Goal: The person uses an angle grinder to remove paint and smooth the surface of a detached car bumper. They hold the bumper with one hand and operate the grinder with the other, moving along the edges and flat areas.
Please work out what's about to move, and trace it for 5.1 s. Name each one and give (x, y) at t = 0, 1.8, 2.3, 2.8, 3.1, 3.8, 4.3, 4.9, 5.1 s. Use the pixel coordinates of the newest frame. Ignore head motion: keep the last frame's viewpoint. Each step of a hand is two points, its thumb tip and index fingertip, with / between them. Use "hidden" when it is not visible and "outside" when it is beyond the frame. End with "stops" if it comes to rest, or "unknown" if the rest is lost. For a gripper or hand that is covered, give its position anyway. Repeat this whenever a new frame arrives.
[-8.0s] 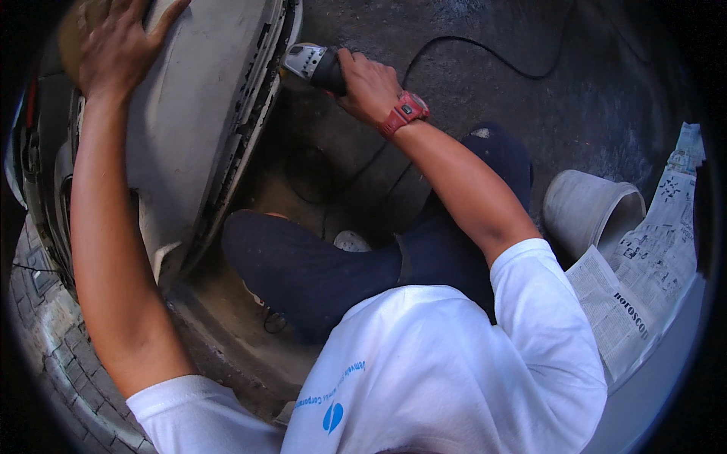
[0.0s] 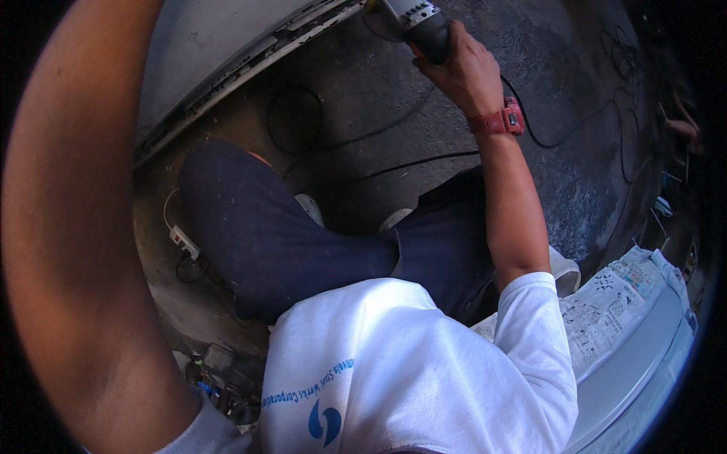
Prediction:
orange and black angle grinder: (432, 37) (433, 41) (439, 62) (367, 67) (344, 64) (329, 72) (339, 65) (449, 74) (480, 58)
right hand: (421, 57)/(443, 32) (419, 56)/(444, 36) (415, 71)/(444, 59) (349, 66)/(367, 62) (328, 65)/(347, 55) (316, 71)/(317, 74) (328, 64)/(321, 68) (428, 67)/(455, 76) (458, 49)/(488, 62)

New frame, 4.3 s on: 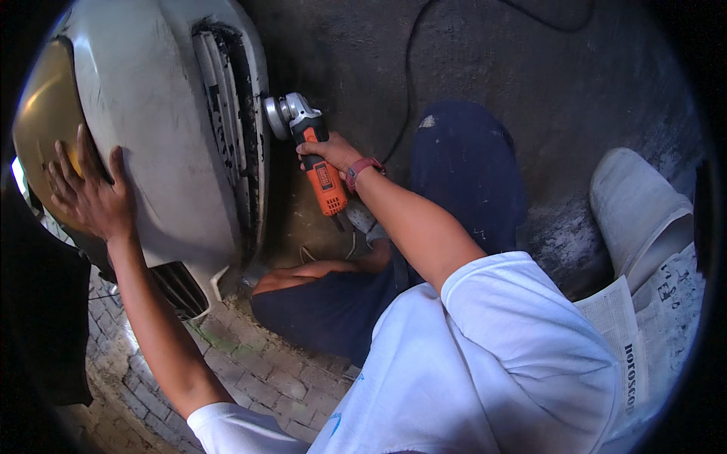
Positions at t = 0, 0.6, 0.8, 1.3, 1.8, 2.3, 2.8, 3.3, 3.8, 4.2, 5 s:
orange and black angle grinder: (311, 136) (388, 66) (383, 32) (357, 21) (315, 27) (293, 41) (284, 40) (282, 41) (276, 42) (274, 40) (278, 32)
left hand: (119, 147)/(84, 124) (126, 132)/(81, 119) (128, 126)/(89, 117) (115, 129)/(72, 129) (116, 130)/(67, 129) (116, 140)/(68, 134) stops
right hand: (298, 149)/(305, 146) (360, 85)/(399, 57) (353, 54)/(400, 21) (327, 49)/(368, 12) (297, 49)/(318, 12) (283, 62)/(301, 24) (272, 64)/(295, 25) (271, 65)/(289, 29) (267, 65)/(287, 26) (265, 64)/(282, 27) (265, 58)/(289, 24)

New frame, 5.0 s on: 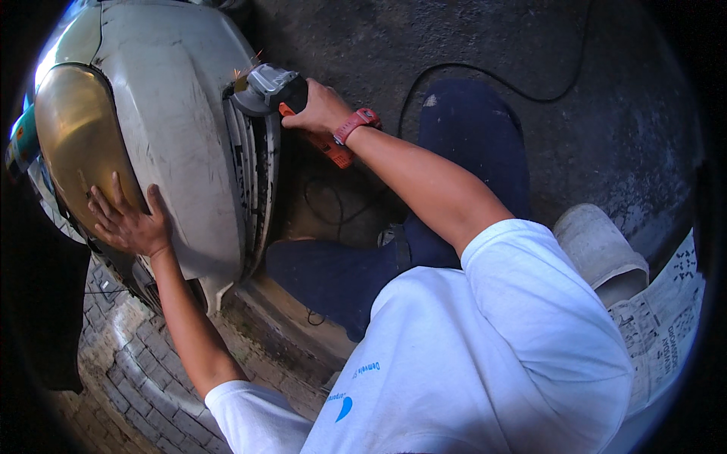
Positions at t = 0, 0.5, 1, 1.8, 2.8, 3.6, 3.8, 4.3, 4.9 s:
orange and black angle grinder: (292, 96) (289, 93) (292, 92) (310, 100) (338, 98) (306, 91) (305, 92) (300, 91) (296, 93)
right hand: (280, 123)/(301, 87) (280, 120)/(300, 86) (281, 120)/(303, 87) (300, 128)/(324, 94) (357, 116)/(333, 75) (330, 100)/(301, 73) (329, 98)/(300, 72) (327, 98)/(297, 72) (323, 96)/(295, 75)

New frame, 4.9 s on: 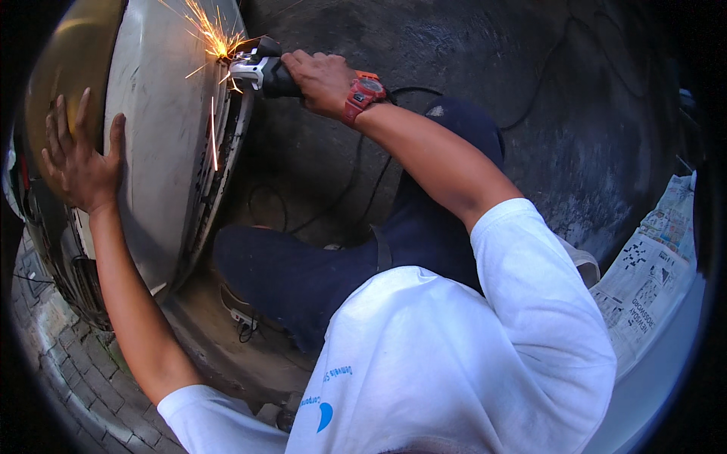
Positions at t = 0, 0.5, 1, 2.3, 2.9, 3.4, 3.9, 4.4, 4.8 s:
orange and black angle grinder: (282, 78) (271, 75) (270, 75) (265, 77) (265, 78) (270, 75) (267, 76) stops
left hand: (122, 111)/(89, 84) (113, 111)/(85, 84) (107, 115)/(82, 91) (117, 115)/(87, 85) stops
right hand: (306, 88)/(287, 61) (293, 82)/(276, 61) (289, 88)/(275, 62) (290, 84)/(271, 60) (285, 86)/(267, 60) (294, 87)/(275, 59) (291, 83)/(272, 59) (286, 85)/(268, 58) (284, 87)/(267, 61)

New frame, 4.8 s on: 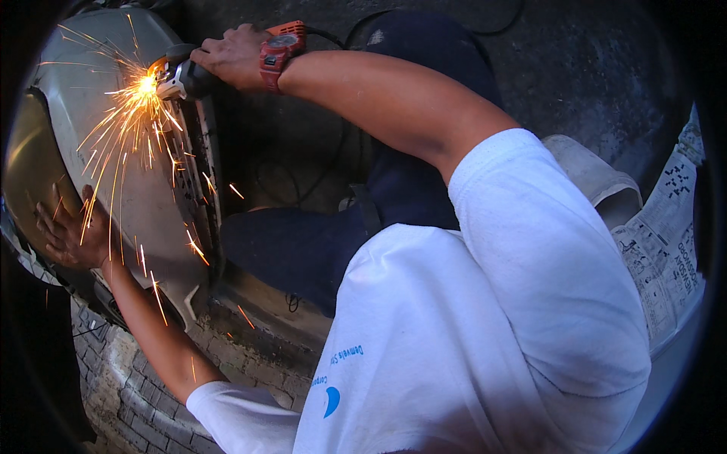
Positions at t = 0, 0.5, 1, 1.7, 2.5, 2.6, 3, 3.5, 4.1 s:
orange and black angle grinder: (201, 76) (228, 41) (271, 47) (222, 102) (216, 100) (215, 99) (215, 91) stops
left hand: (85, 183)/(51, 182) (87, 183)/(52, 182) (90, 182)/(54, 181) (90, 189)/(53, 188) (89, 201)/(53, 199) stops
right hand: (226, 72)/(198, 58) (233, 69)/(242, 26) (249, 77)/(270, 42) (215, 130)/(226, 85) (207, 125)/(217, 110) (208, 125)/(217, 109) (208, 116)/(216, 101) stops

